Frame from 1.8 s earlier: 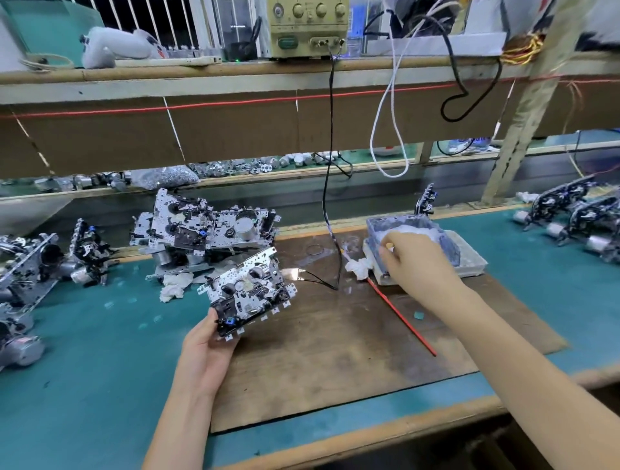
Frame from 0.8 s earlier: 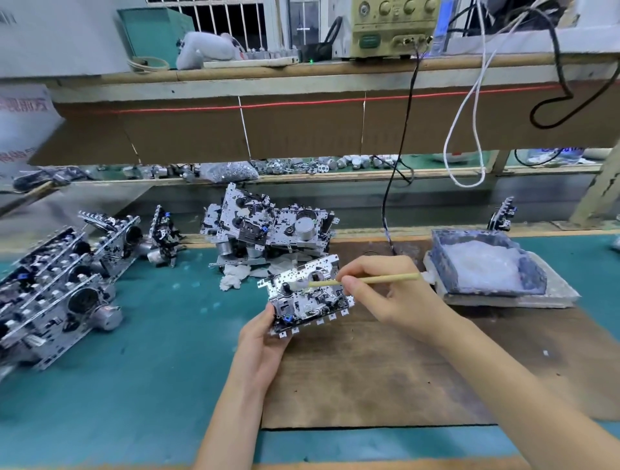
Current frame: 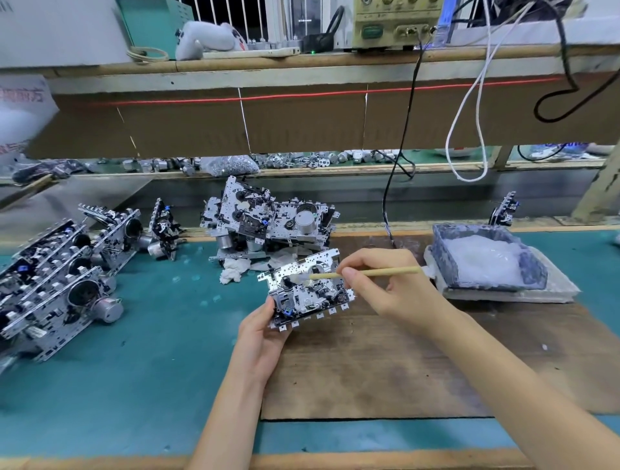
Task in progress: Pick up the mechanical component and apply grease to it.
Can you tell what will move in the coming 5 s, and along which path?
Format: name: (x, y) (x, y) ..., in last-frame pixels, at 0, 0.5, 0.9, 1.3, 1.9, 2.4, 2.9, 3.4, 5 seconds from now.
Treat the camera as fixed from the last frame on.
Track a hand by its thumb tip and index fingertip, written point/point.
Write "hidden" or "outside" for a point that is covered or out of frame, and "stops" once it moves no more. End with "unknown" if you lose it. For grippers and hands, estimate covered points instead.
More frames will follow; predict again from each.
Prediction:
metal cassette mechanism: (306, 290) (301, 292) (299, 294) (300, 291) (296, 286) (295, 286) (295, 287) (295, 287) (296, 281)
wooden-handled grease brush: (358, 273) (323, 263) (316, 261) (319, 255) (346, 292) (345, 297) (342, 299) (344, 301) (439, 308)
right hand: (343, 270)/(336, 277) (311, 320)/(307, 255) (315, 320)/(300, 256) (307, 304)/(298, 250) (325, 284)/(322, 285) (327, 288)/(322, 288) (329, 293)/(322, 289) (331, 296)/(324, 293) (298, 316)/(311, 336)

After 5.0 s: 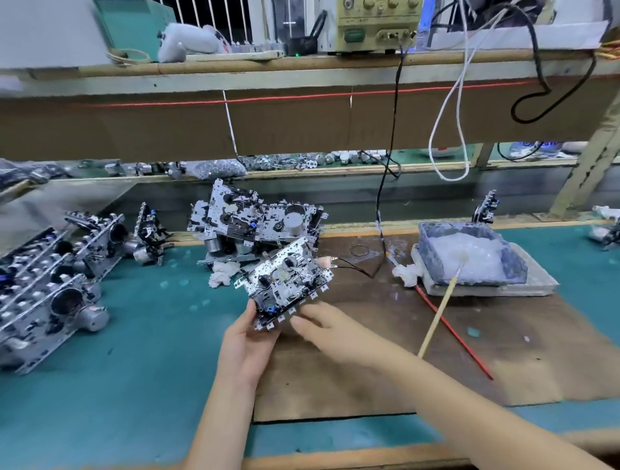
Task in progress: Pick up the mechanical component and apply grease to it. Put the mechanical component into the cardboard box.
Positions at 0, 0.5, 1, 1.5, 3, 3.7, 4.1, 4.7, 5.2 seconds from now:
metal cassette mechanism: (286, 282) (286, 267) hidden hidden hidden (271, 274) (269, 274) (263, 274) (239, 281)
left hand: (257, 300)/(273, 293) (265, 289)/(281, 283) unknown
right hand: (288, 317)/(301, 336) (273, 295)/(268, 296) unknown

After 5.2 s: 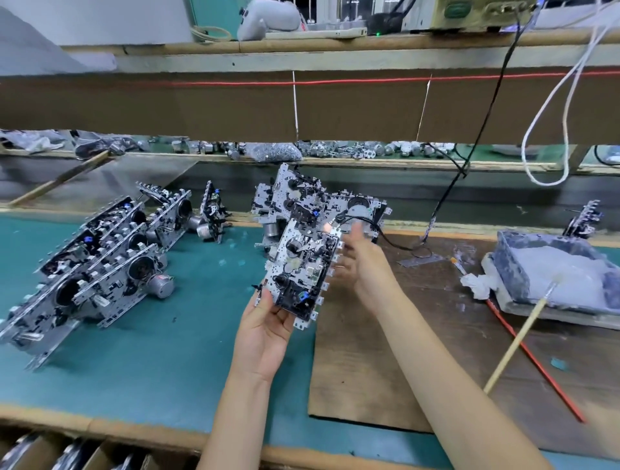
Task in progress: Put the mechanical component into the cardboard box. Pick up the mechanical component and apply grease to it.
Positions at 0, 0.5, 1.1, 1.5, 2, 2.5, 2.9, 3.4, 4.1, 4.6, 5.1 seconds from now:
metal cassette mechanism: (302, 270) (294, 295) (209, 328) outside hidden hidden outside hidden hidden hidden hidden
metal cassette mechanism: (41, 312) (41, 312) (41, 312) (41, 312) (41, 312) (41, 312) (41, 312) (61, 298) outside (290, 256) (321, 277)
black power cable with connector: (435, 213) (432, 224) (327, 349) stops
left hand: (271, 289)/(282, 278) (259, 307)/(273, 297) (171, 341)/(187, 340) outside unknown
right hand: (347, 223)/(327, 237) (328, 245)/(330, 258) (259, 270)/(246, 262) (31, 432)/(28, 422) unknown

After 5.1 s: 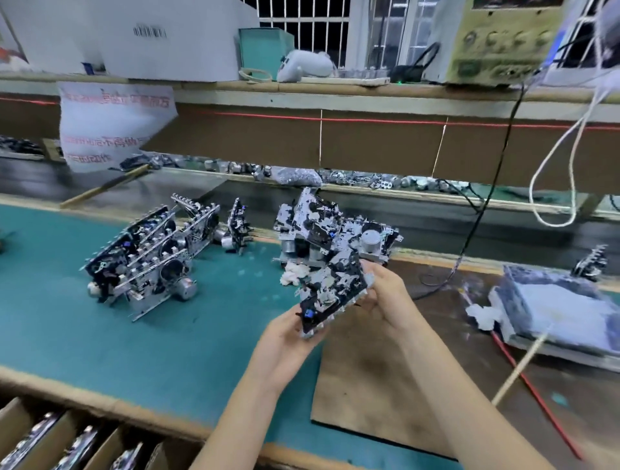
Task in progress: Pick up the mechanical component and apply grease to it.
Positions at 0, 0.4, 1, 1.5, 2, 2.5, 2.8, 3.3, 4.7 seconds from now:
metal cassette mechanism: (332, 293) (318, 303) (315, 305) (314, 305) (315, 306) (316, 306) (319, 306) (304, 311) (327, 314)
wooden-handled grease brush: (523, 363) (523, 363) (523, 363) (523, 363) (523, 363) (523, 363) (523, 363) (523, 363) (470, 295)
black power cable with connector: (461, 254) (448, 259) (463, 265) (452, 263) (448, 265) (448, 266) (460, 269) (467, 267) (467, 267)
left hand: (307, 310)/(324, 303) (290, 312)/(309, 302) (287, 313)/(309, 302) (288, 313)/(307, 300) (286, 313)/(301, 299) (288, 312)/(305, 300) (286, 312)/(301, 298) (290, 313)/(305, 302) (293, 313)/(309, 305)
right hand: (352, 266)/(343, 266) (342, 308)/(339, 302) (346, 305)/(342, 316) (369, 281)/(391, 308) (368, 289)/(388, 314) (363, 294)/(383, 319) (363, 291)/(370, 306) (306, 339)/(298, 260) (440, 283)/(421, 268)

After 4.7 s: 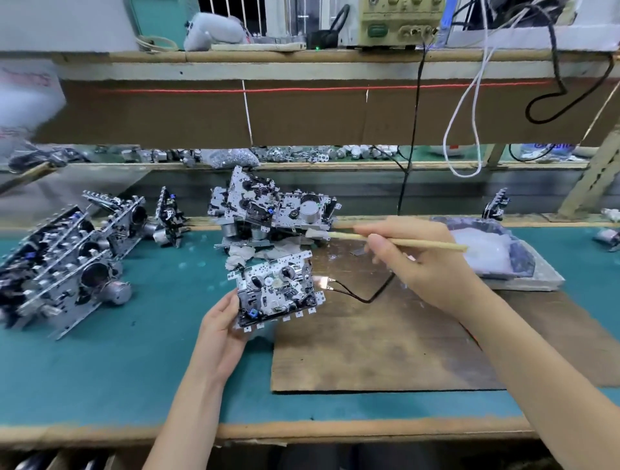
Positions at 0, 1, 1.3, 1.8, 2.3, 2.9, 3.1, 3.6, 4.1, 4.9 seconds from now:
wooden-handled grease brush: (387, 240) (325, 264) (284, 266) (285, 255) (313, 293) (306, 299) (306, 298) (304, 299) (414, 267) (419, 304)
right hand: (367, 237)/(349, 226) (308, 259)/(296, 258) (274, 319)/(269, 254) (274, 277)/(264, 245) (291, 282)/(291, 293) (296, 296)/(291, 295) (298, 296)/(291, 295) (297, 296)/(289, 293) (401, 271)/(408, 257) (297, 308)/(316, 329)

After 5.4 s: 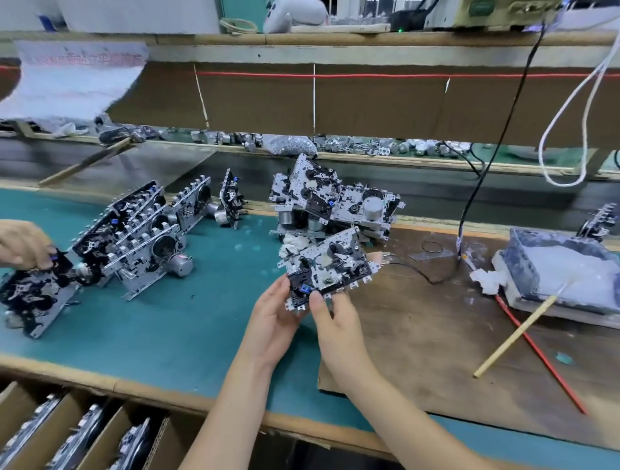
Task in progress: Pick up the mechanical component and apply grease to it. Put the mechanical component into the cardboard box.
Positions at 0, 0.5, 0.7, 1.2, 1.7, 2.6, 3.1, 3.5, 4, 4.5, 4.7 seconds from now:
metal cassette mechanism: (327, 268) hidden hidden hidden hidden hidden (347, 286) stops
wooden-handled grease brush: (523, 328) (523, 328) (523, 328) (523, 328) (523, 328) (523, 328) (523, 328) (532, 332) (543, 312) (536, 258) (478, 293)

